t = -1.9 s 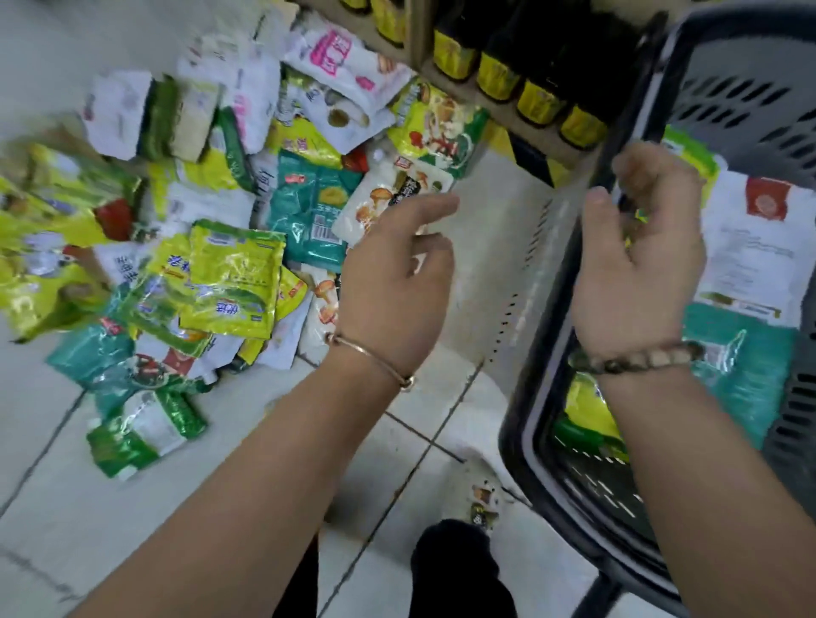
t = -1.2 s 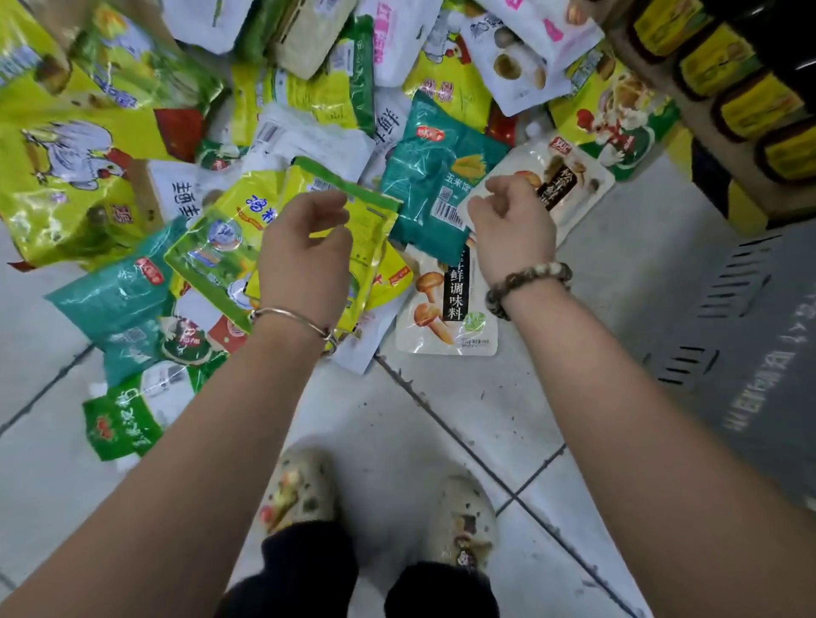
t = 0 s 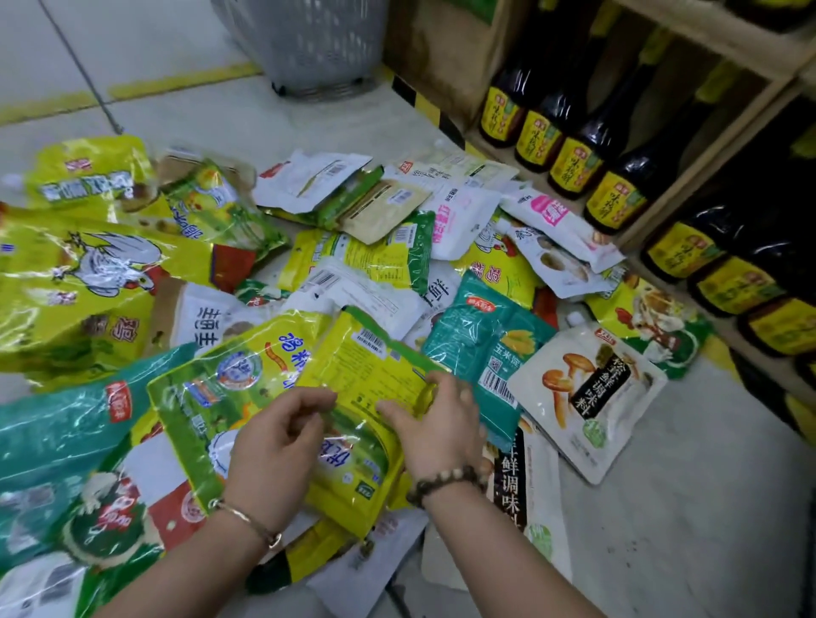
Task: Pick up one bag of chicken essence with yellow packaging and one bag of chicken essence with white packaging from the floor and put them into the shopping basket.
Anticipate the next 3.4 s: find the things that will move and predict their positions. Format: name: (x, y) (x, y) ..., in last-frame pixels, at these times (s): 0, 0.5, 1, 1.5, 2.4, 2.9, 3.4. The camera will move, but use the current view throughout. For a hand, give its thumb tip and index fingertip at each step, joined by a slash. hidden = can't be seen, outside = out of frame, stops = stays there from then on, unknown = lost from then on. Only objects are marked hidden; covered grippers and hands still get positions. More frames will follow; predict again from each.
yellow chicken essence bag with barcode side showing: (357, 414) (350, 455) (334, 441) (238, 435) (214, 456) (290, 523) hidden
yellow chicken essence pouch with cartoon chick: (229, 389) (229, 389) (229, 389) (332, 368) (399, 306) (300, 408) (291, 470)
left hand: (318, 418)/(347, 404) (353, 391)/(343, 382) (336, 419)/(332, 406) (239, 417)/(227, 396) (221, 424)/(221, 415) (235, 387)/(283, 395) unknown
right hand: (380, 397)/(430, 374) (374, 374)/(396, 390) (400, 336)/(406, 345) (339, 359)/(374, 357) (436, 288)/(470, 272) (357, 343)/(357, 295) (321, 374)/(304, 326)

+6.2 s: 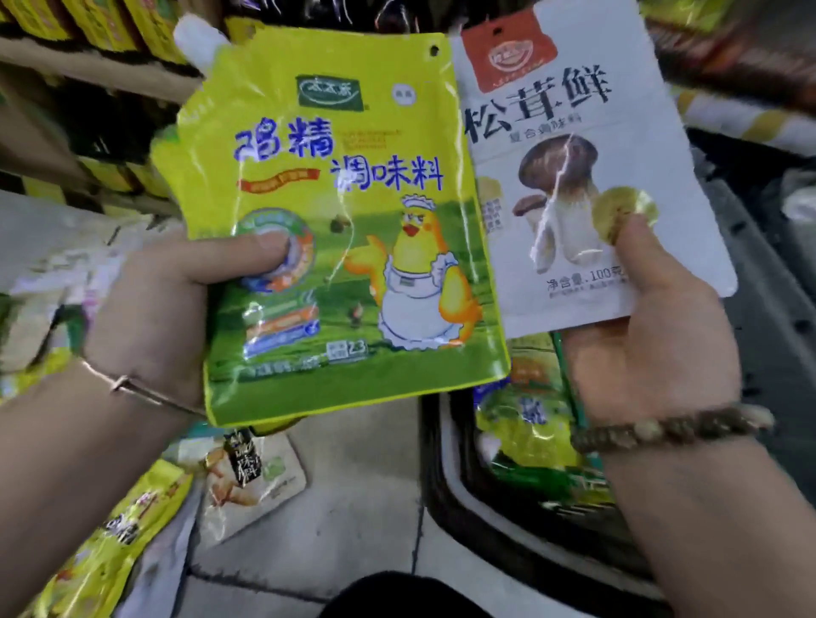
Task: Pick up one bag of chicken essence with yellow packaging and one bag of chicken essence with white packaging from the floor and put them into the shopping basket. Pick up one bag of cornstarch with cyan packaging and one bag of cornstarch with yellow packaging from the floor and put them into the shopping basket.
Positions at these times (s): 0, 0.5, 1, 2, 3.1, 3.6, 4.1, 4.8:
yellow chicken essence bag with barcode side showing: hidden (503, 171) (464, 218) (458, 252) hidden hidden hidden hidden
yellow chicken essence pouch with cartoon chick: hidden (561, 237) (534, 250) (537, 233) (537, 233) hidden hidden hidden
white matsutake seasoning bag with red label: (580, 166) (665, 236) (630, 256) (619, 234) (619, 234) hidden hidden hidden
teal cornstarch bag: (196, 396) (196, 396) (196, 396) (196, 396) (196, 396) (196, 396) (196, 396) (178, 368)
right hand: (618, 220)/(595, 202) (692, 251)/(713, 246) (671, 272)/(669, 291) (583, 260)/(586, 235) (331, 162)/(315, 112) (96, 303)/(89, 275) (129, 390)/(126, 353) (160, 437)/(149, 384)

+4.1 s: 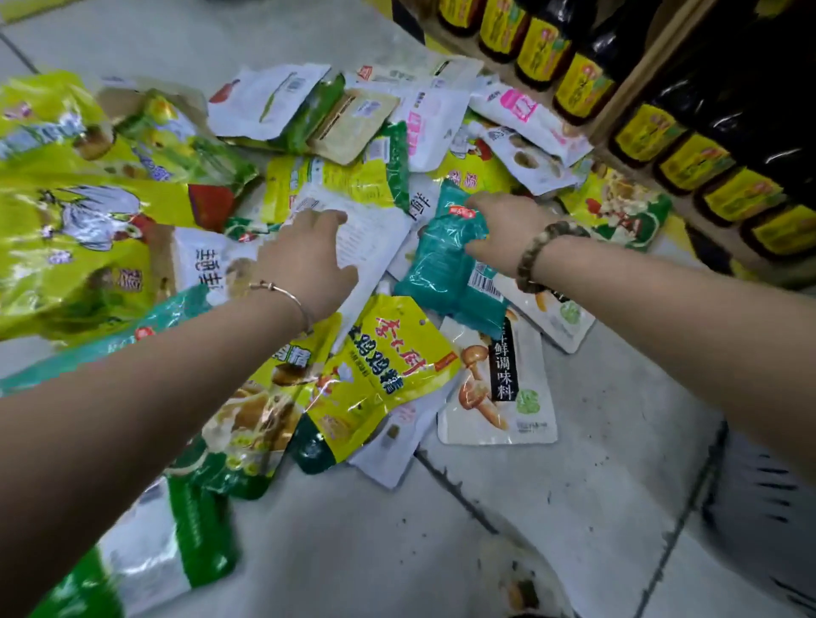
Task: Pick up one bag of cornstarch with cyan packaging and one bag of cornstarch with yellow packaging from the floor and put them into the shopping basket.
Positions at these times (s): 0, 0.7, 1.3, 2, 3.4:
teal cornstarch bag: (453, 261) (465, 240) (459, 232) (320, 333) (285, 382)
yellow pouch with red lettering and dark green base: (376, 376) (376, 376) (376, 376) (376, 376) (399, 366)
left hand: (351, 261)/(340, 207) (326, 365)/(323, 338) (339, 343)/(344, 326) (321, 343)/(337, 342) (273, 378)/(279, 364)
right hand: (463, 237)/(467, 196) (420, 301)/(433, 241) (446, 263)/(431, 238) (349, 387)/(327, 383) (429, 362)/(439, 368)

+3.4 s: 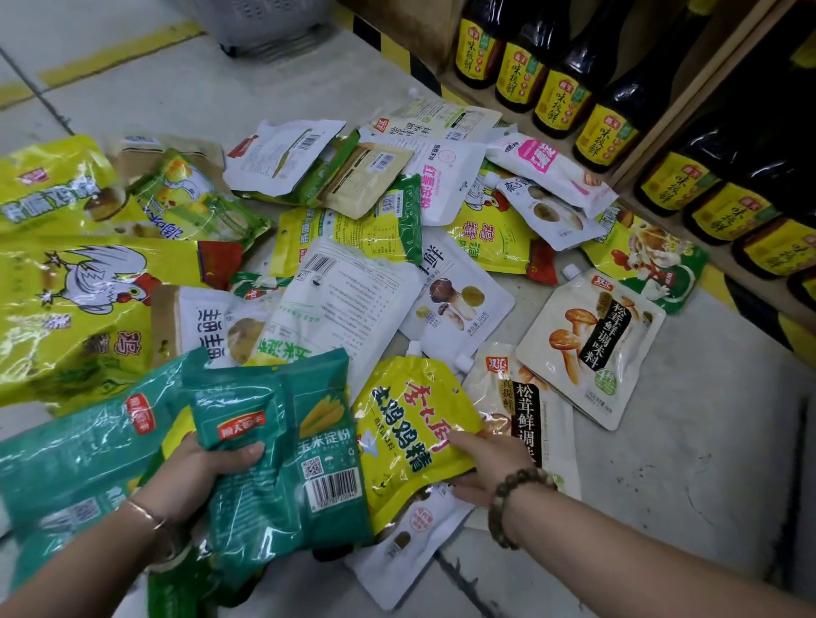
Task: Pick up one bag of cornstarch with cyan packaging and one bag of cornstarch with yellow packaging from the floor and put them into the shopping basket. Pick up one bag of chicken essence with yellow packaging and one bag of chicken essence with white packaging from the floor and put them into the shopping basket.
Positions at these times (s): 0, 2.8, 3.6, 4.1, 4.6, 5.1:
teal cornstarch bag: (281, 459) outside outside outside hidden hidden
yellow pouch with red lettering and dark green base: (408, 433) outside outside outside hidden hidden
left hand: (267, 454)/(275, 437) outside outside unknown
right hand: (441, 434)/(452, 438) outside outside unknown

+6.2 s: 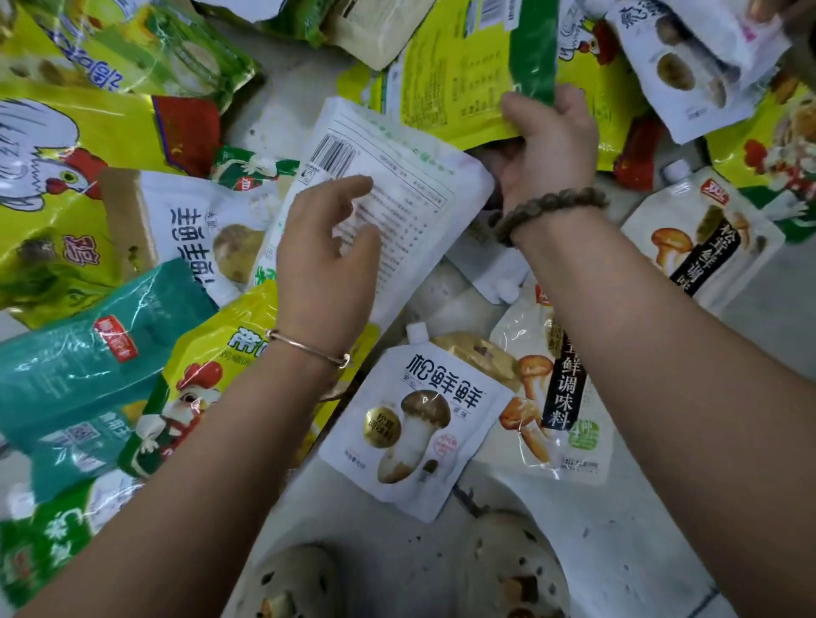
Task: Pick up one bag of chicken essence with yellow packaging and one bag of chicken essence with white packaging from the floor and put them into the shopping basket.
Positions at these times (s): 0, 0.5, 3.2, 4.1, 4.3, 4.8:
yellow chicken essence bag with green band: (465, 70) (439, 173) hidden outside outside hidden
white cornstarch bag with green lettering: (383, 204) (383, 204) hidden outside outside outside
left hand: (366, 223)/(373, 179) (405, 283)/(332, 187) unknown
right hand: (489, 101)/(510, 102) (489, 90)/(483, 123) unknown

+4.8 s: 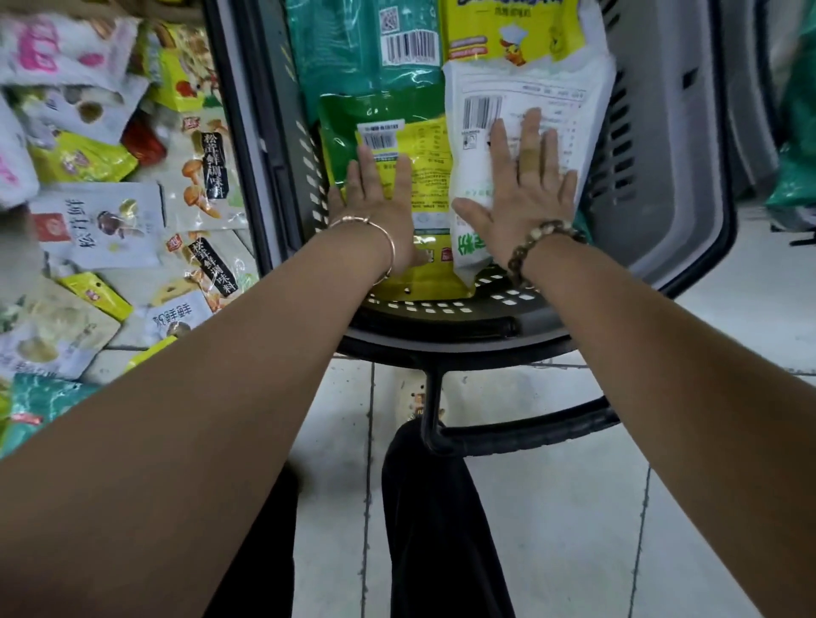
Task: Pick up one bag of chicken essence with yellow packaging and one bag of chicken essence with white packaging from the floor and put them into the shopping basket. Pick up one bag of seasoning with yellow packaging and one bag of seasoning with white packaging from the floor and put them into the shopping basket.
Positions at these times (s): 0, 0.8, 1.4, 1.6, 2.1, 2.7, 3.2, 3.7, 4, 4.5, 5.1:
white spouted mushroom seasoning pouch: (179, 319) (179, 319) (179, 319) (179, 319) (179, 319) (166, 314) (146, 314) (93, 309) (25, 329) (50, 374) (54, 368)
yellow and green spouted pouch with rooster: (153, 352) (153, 352) (153, 352) (153, 352) (153, 352) (153, 352) (153, 352) (153, 352) (153, 352) (106, 402) (109, 345)
left hand: (423, 254)/(399, 150) outside (39, 286)/(34, 258) (105, 266)/(97, 241) (147, 245)/(135, 223) (133, 293)/(133, 271) (143, 307)/(100, 281) (110, 309)/(106, 315) (29, 329)/(32, 327) (48, 380)/(45, 380) (54, 373)/(51, 374)
right hand: (459, 198)/(499, 119) (10, 151)/outside (125, 203)/(129, 171) (181, 211)/(191, 185) (180, 199)/(184, 173) (142, 297)/(145, 275) (117, 280)/(125, 278) (79, 245)/(72, 247) (110, 290)/(115, 284) (142, 369)/(142, 345) (119, 309)/(122, 297)

